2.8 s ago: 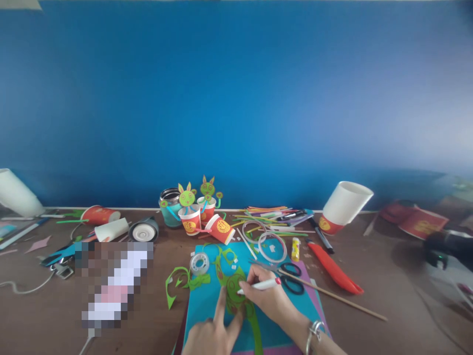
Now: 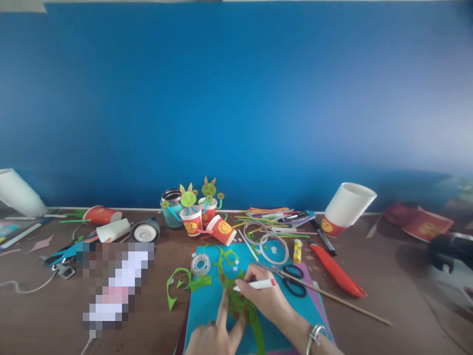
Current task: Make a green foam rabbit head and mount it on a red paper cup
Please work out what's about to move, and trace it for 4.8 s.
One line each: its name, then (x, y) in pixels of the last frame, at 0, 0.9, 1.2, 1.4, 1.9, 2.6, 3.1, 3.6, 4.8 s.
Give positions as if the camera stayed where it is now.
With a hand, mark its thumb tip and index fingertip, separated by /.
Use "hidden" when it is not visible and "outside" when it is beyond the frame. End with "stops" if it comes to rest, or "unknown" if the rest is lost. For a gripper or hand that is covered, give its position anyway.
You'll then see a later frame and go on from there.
white marker with red end: (256, 285) (257, 285) (258, 284) (257, 284) (256, 284) (258, 281) (265, 278) stops
right hand: (240, 279)/(249, 288) (243, 279)/(251, 288) (243, 279)/(251, 287) (242, 279)/(251, 288) (242, 279)/(250, 288) (243, 273)/(252, 284) (249, 272)/(258, 282) stops

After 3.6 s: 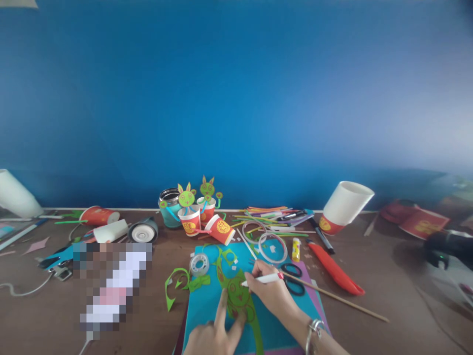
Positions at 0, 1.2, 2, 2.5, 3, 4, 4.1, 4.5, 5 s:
green foam piece with rabbit drawing: (238, 294) (238, 294) (238, 294) (236, 290) (234, 287) (231, 282) stops
right hand: (248, 273)/(255, 283) (249, 273)/(257, 282) (248, 272)/(255, 282) (251, 266)/(260, 279) (249, 272)/(258, 283) (244, 282)/(253, 292) (243, 282)/(252, 292) (244, 284)/(252, 293) (246, 281)/(254, 290)

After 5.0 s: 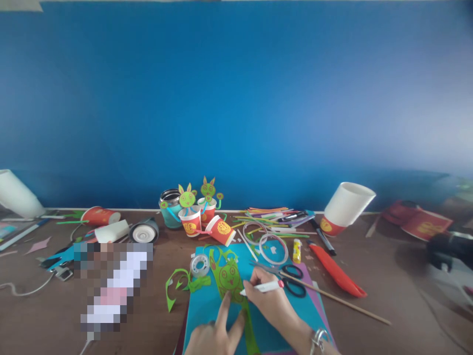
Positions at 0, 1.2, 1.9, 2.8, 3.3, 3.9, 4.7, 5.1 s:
green foam piece with rabbit drawing: (231, 283) (231, 283) (231, 283) (231, 283) (231, 283) (231, 283) (226, 260) (226, 260)
left hand: (220, 331)/(244, 311) (221, 331)/(244, 311) (223, 332)/(243, 312) (225, 332)/(243, 312) (223, 332)/(244, 310) (225, 333)/(244, 310) (217, 330)/(235, 294) (219, 332)/(233, 323)
right hand: (247, 282)/(255, 292) (248, 283)/(257, 292) (246, 282)/(255, 291) (245, 283)/(254, 293) (244, 282)/(253, 292) (245, 278)/(254, 290) (249, 272)/(257, 286) (245, 290)/(254, 297)

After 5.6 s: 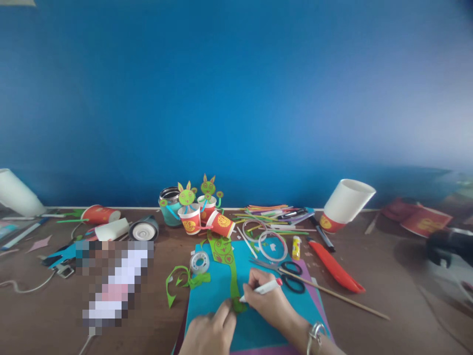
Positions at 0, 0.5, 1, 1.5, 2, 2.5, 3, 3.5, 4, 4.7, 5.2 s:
white marker with red end: (262, 290) (260, 291) (260, 292) (261, 290) (261, 292) (261, 291) (261, 291) (260, 290) (258, 290) (262, 285) (270, 271)
left hand: (221, 327)/(235, 314) (222, 327)/(235, 314) (219, 328)/(234, 317) (219, 329)/(233, 318) (219, 328)/(233, 318) (219, 329)/(234, 318) (220, 328)/(234, 318) (220, 328)/(234, 318) (220, 329)/(234, 319) (221, 328)/(237, 318) (224, 293)/(235, 290)
right hand: (247, 286)/(254, 293) (245, 289)/(253, 295) (246, 292)/(253, 297) (246, 289)/(253, 295) (247, 291)/(255, 296) (247, 290)/(254, 295) (246, 290)/(254, 295) (245, 289)/(253, 295) (245, 290)/(252, 295) (246, 281)/(253, 290) (253, 261)/(260, 272)

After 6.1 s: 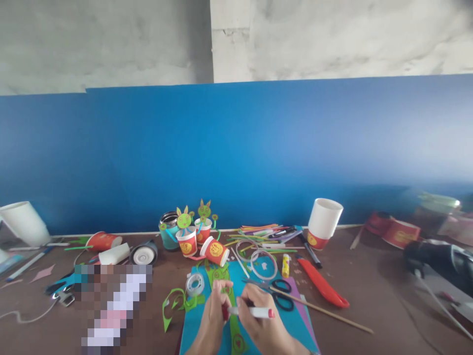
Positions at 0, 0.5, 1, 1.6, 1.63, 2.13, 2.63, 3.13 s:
white marker with red end: (253, 312) (252, 314) (253, 312) (214, 271) (213, 272) (211, 274) (228, 282) hidden
black-handled scissors: (275, 292) (275, 292) (275, 292) (270, 287) (270, 287) (271, 289) (262, 279) (268, 250)
left hand: (218, 280)/(234, 289) (224, 291)/(237, 291) (230, 293)/(240, 291) (204, 281)/(206, 283) (203, 281)/(206, 284) (197, 286)/(203, 285) (236, 311)/(242, 306) (236, 305)/(241, 308)
right hand: (240, 300)/(250, 314) (237, 304)/(246, 314) (231, 299)/(240, 311) (292, 293)/(275, 283) (292, 293)/(274, 279) (296, 298)/(280, 290) (274, 287)/(265, 277) (266, 259)/(267, 252)

